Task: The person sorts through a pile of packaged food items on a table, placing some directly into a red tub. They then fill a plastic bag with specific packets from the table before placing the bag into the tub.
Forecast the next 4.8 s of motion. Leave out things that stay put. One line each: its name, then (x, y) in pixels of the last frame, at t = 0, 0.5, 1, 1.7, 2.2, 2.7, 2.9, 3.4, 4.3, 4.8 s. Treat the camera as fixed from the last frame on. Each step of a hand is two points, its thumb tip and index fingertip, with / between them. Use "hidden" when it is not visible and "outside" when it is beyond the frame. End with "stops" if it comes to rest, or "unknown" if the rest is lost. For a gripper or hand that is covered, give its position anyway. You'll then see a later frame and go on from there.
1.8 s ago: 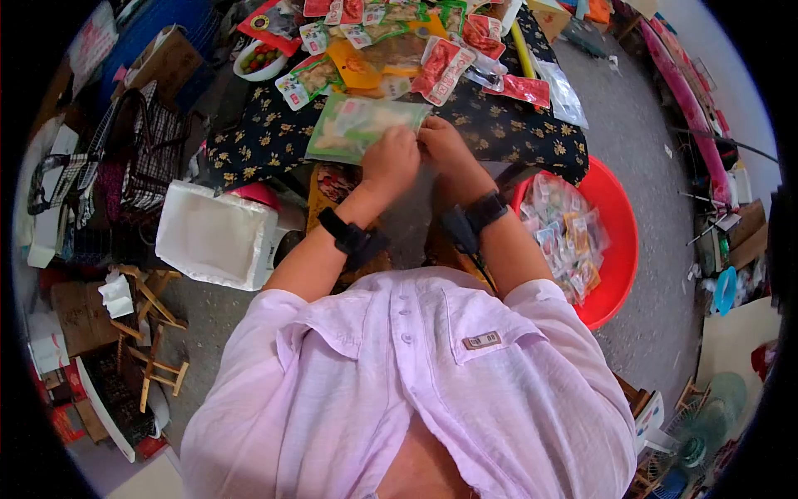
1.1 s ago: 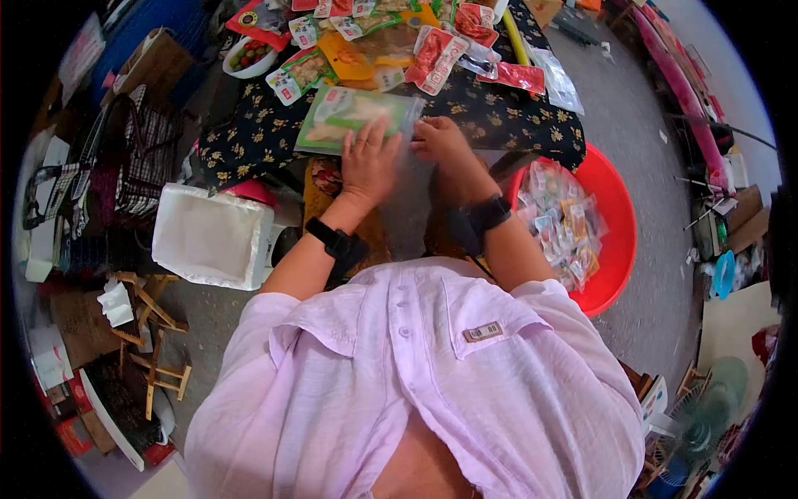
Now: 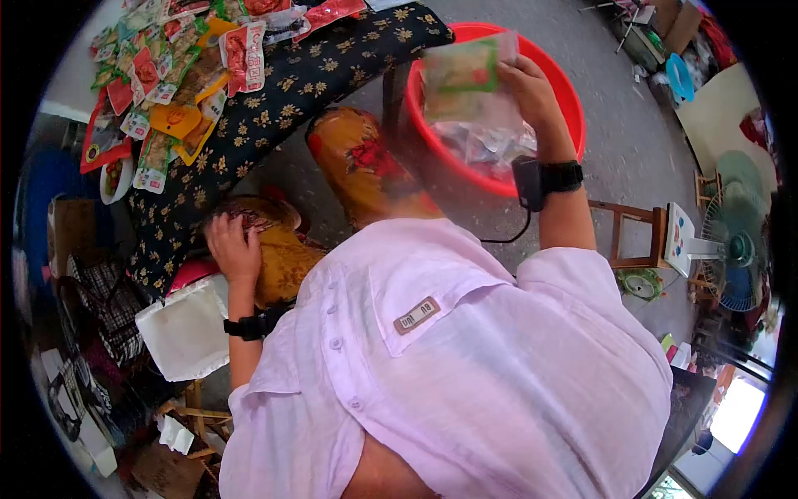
clear bag with green food packet: (469, 80) (488, 128) (450, 122) hidden hidden hidden hidden hidden hidden hidden
empty translucent plastic bag: hidden hidden hidden hidden hidden hidden hidden (162, 312) (198, 187) (187, 193)
left hand: (250, 229)/(238, 215) (248, 231)/(237, 220) (246, 232)/(236, 223) (204, 309)/(194, 310) (213, 321)/(207, 323) (205, 321)/(206, 322) (193, 327)/(195, 327) (160, 333)/(156, 312) (168, 218)/(161, 217) (221, 170)/(216, 173)
right hand: (498, 68)/(488, 66) (506, 114)/(507, 114) (472, 140)/(473, 140) (332, 128)/(327, 118) (327, 134)/(320, 125) (324, 133)/(317, 126) (321, 132)/(316, 126) (283, 162)/(280, 152) (221, 163)/(222, 157) (212, 158)/(214, 160)

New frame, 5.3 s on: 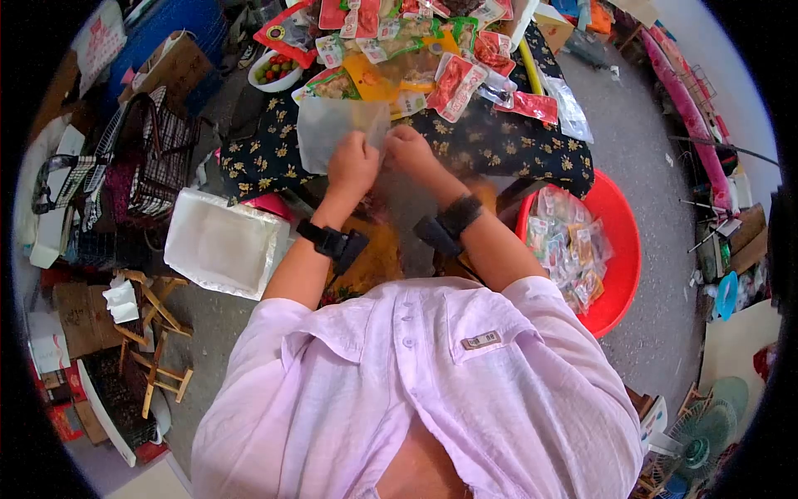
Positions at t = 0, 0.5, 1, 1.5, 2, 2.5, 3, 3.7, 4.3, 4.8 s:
empty translucent plastic bag: (342, 133) (320, 132) (325, 132) (326, 131) (325, 130) (329, 130) (328, 132) (326, 133) stops
large orange food packet: (399, 69) (399, 69) (396, 63) (375, 44) (606, 152) (589, 277) (576, 232) (571, 239) stops
small yellow and white food packet: (394, 106) (394, 106) (394, 106) (394, 106) (394, 106) (394, 106) (394, 106) (398, 100) (425, 118) (402, 131)
left hand: (372, 148)/(365, 142) (350, 142)/(343, 129) (355, 145)/(352, 131) (355, 147)/(353, 134) (358, 146)/(353, 134) (360, 146)/(353, 131) (355, 146)/(352, 136) (353, 148)/(350, 131) (353, 145)/(347, 138) (357, 144)/(352, 140)
right hand: (384, 139)/(382, 141) (394, 93)/(393, 89) (391, 69)/(395, 70) (416, 40)/(418, 35) (640, 179)/(639, 175) (601, 272)/(600, 271) (589, 226)/(589, 224) (426, 87)/(436, 82) (456, 119)/(449, 110) (433, 148)/(430, 139)

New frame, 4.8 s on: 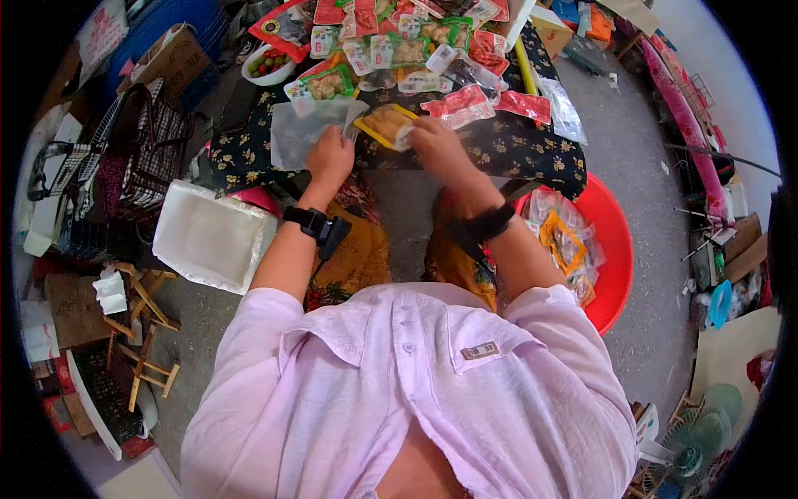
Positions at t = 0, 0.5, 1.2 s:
left hand: (344, 138)/(340, 134) (351, 138)/(348, 134) (357, 143)/(360, 132)
right hand: (420, 144)/(418, 134) (442, 141)/(445, 130) (434, 147)/(429, 147)

